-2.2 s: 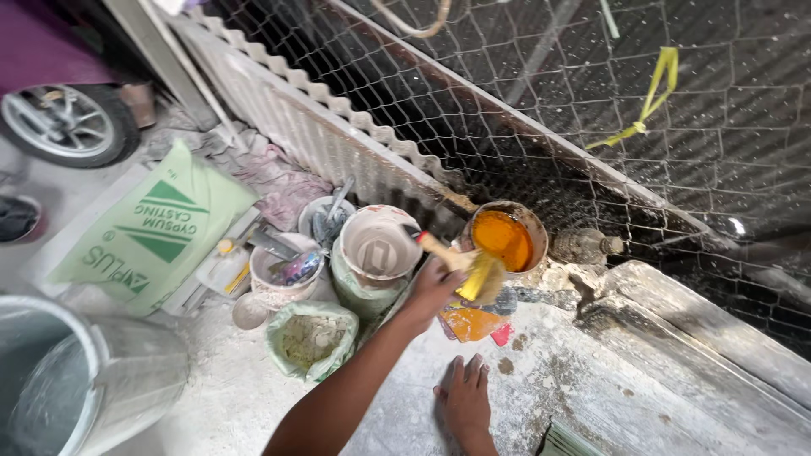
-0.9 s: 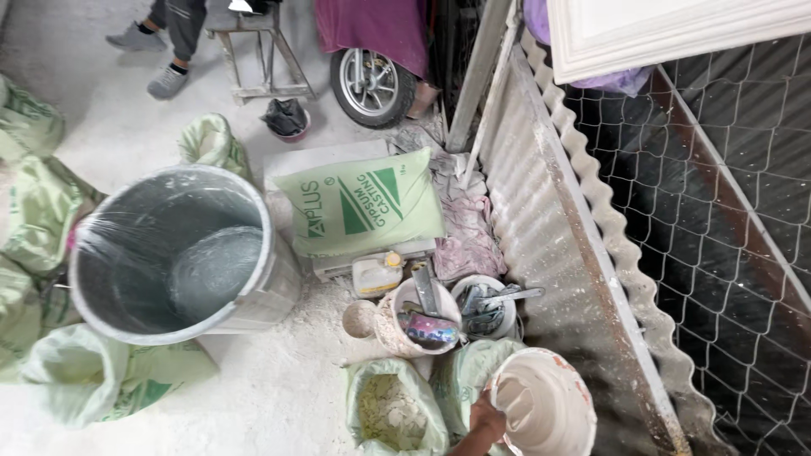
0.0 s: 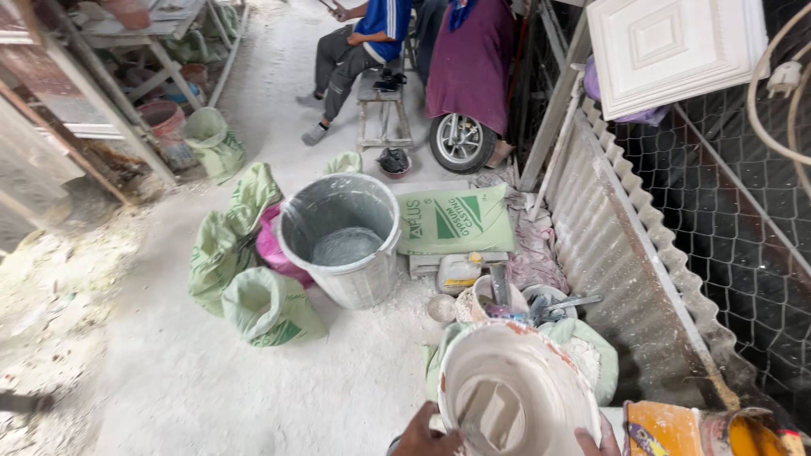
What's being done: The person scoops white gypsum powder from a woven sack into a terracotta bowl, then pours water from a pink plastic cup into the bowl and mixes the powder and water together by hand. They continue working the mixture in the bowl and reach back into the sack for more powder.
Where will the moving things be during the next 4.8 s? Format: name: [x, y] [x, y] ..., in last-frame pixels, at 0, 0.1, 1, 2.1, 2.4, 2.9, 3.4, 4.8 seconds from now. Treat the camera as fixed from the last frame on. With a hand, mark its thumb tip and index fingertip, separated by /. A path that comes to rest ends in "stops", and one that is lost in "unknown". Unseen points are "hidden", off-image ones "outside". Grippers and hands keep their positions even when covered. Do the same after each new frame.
terracotta-colored plaster-coated bowl: [520, 399] [511, 417] [522, 444] [521, 423] [516, 425] [517, 429] [516, 438] [513, 442]
black plastic scoop: [494, 413] [486, 429] [499, 449] [541, 428] [526, 432] [524, 434] [523, 429] [532, 424]
left hand: [459, 430]/[447, 412] outside/[440, 437] [463, 396]/[460, 374] [463, 411]/[455, 378] [507, 425]/[478, 370] [524, 409]/[495, 378] [520, 403]/[521, 384] [546, 449]/[515, 388]
right hand: [568, 414]/[575, 380] [566, 427]/[576, 394] outside/[540, 418] [545, 443]/[572, 397] [556, 430]/[553, 395] [555, 405]/[543, 401] [557, 416]/[525, 408] [544, 454]/[569, 396]

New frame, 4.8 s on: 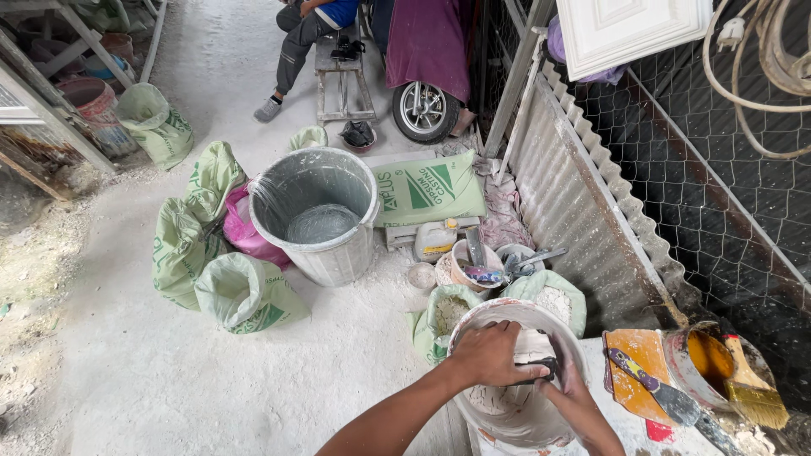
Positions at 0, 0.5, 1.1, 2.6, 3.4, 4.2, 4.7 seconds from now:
black plastic scoop: [532, 355] [536, 358] [564, 355] [518, 336] [616, 351] [640, 410] [646, 409]
left hand: [543, 376]/[510, 331] [518, 323]/[509, 321] [527, 339]/[502, 312] [480, 294]/[479, 298] [473, 321]/[466, 299] [463, 324]/[463, 335] [510, 351]/[492, 320]
right hand: [537, 383]/[555, 333] [528, 380]/[560, 345] [549, 383]/[591, 355] [556, 329]/[524, 325] [651, 374]/[636, 357] [619, 390]/[634, 381] [547, 350]/[570, 346]

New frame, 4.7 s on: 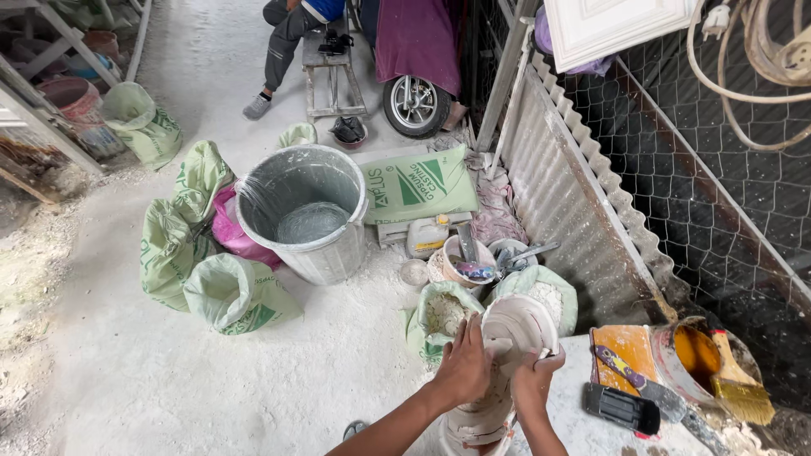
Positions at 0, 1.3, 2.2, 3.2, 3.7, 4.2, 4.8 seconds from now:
terracotta-colored plaster-coated bowl: [503, 367] [521, 401] [519, 395] [527, 400] [517, 402] stops
left hand: [491, 352]/[474, 319] [495, 331]/[482, 312] [490, 352]/[475, 326] [487, 340]/[508, 298] [533, 325]/[523, 311] [483, 349]/[493, 328] [483, 345]/[486, 330]
right hand: [532, 349]/[557, 344] [584, 412]/[588, 392] [577, 373]/[594, 367] [571, 353]/[583, 343] [572, 396]/[587, 380] [575, 373]/[599, 347] [592, 393]/[580, 384]

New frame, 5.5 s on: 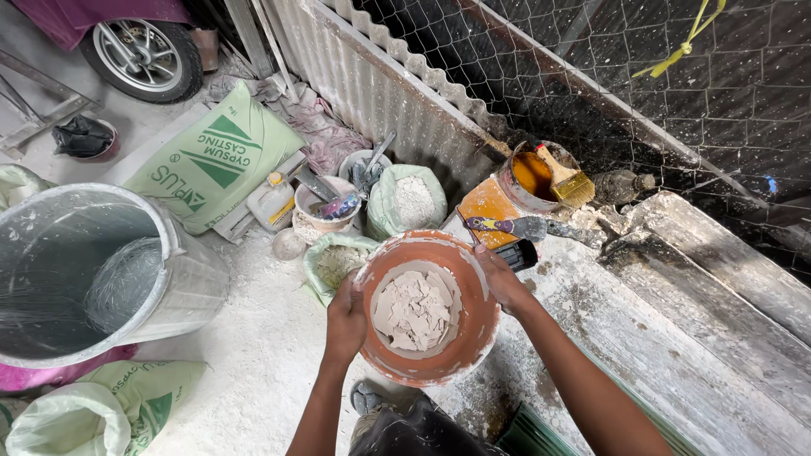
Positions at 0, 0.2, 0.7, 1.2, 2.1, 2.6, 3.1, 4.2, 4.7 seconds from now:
terracotta-colored plaster-coated bowl: [424, 308] [426, 308] [429, 307] [425, 306] [406, 302] [392, 305] [375, 313] [375, 318] [390, 334]
putty knife with purple patterned handle: [507, 227] [509, 225] [471, 258] [426, 297] [437, 307] [370, 266] [296, 257] [356, 323] hidden
left hand: [357, 282]/[363, 267] [360, 286]/[362, 270] [364, 290]/[347, 273] [420, 280]/[426, 268] [436, 308]/[443, 285] [388, 290]/[384, 266] [279, 266]/[282, 263] [354, 354]/[346, 342] [399, 320]/[389, 306]
right hand: [482, 243]/[463, 250] [483, 221]/[471, 220] [479, 215]/[479, 200] [441, 327]/[422, 316] [468, 234]/[443, 236] [432, 222]/[406, 229] [374, 237]/[363, 239] [389, 260]/[358, 245] [383, 286]/[353, 275]

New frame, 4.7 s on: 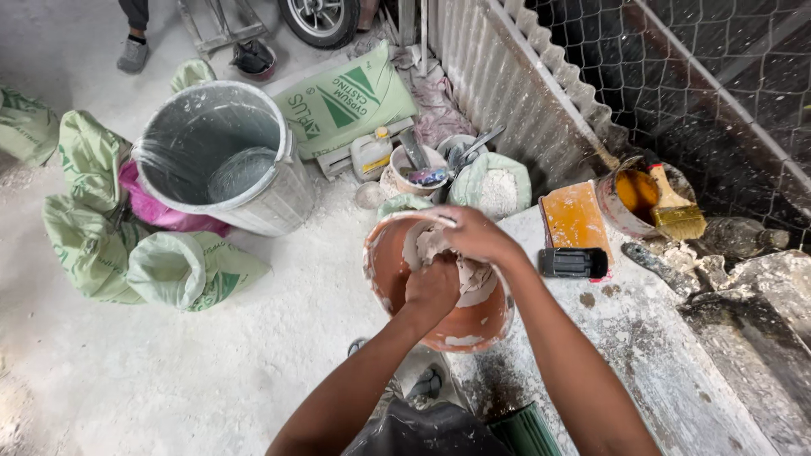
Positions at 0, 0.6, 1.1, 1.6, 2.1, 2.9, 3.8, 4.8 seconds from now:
terracotta-colored plaster-coated bowl: [438, 280] [426, 277] [425, 273] [424, 274] [427, 266] [424, 277] stops
putty knife with purple patterned handle: hidden hidden hidden hidden [381, 237] hidden [435, 266] hidden
left hand: [450, 279]/[446, 264] [414, 250]/[416, 246] [396, 254]/[400, 212] [389, 271]/[390, 250] [368, 261]/[367, 256] [402, 281]/[397, 276] [425, 281]/[420, 281] [443, 302]/[440, 301]
right hand: [449, 234]/[426, 216] [418, 224]/[407, 209] [405, 217]/[399, 205] [404, 212]/[400, 201] [414, 204]/[411, 196] [404, 219]/[401, 208] [417, 214]/[418, 200] [410, 208]/[409, 198]

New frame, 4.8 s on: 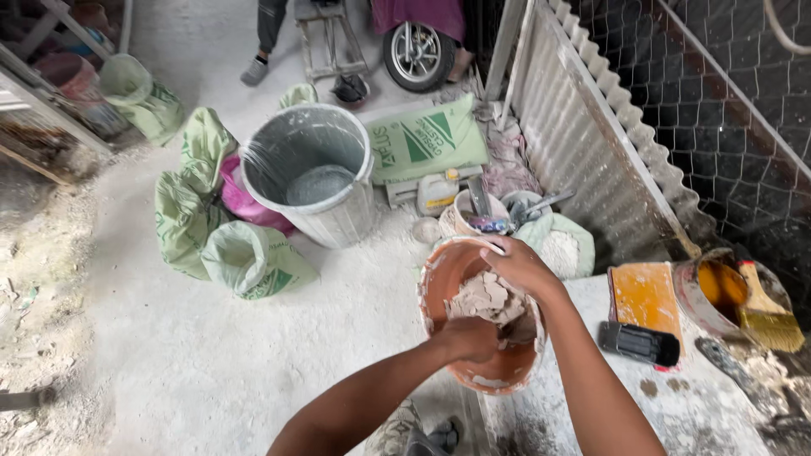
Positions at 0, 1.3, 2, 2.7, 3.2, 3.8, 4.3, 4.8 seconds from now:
putty knife with purple patterned handle: hidden [514, 322] hidden hidden hidden hidden hidden [520, 351]
left hand: [494, 352]/[490, 350] [524, 328]/[520, 331] [525, 345]/[519, 342] [514, 352]/[513, 344] [494, 354]/[488, 346] [487, 357]/[485, 339] [476, 364]/[469, 351] [513, 374]/[506, 373]
right hand: [482, 252]/[482, 242] [474, 258]/[474, 245] [458, 259]/[458, 246] [470, 258]/[470, 245] [471, 270]/[466, 257] [484, 270]/[484, 256] [474, 271]/[470, 257] [488, 271]/[484, 258]

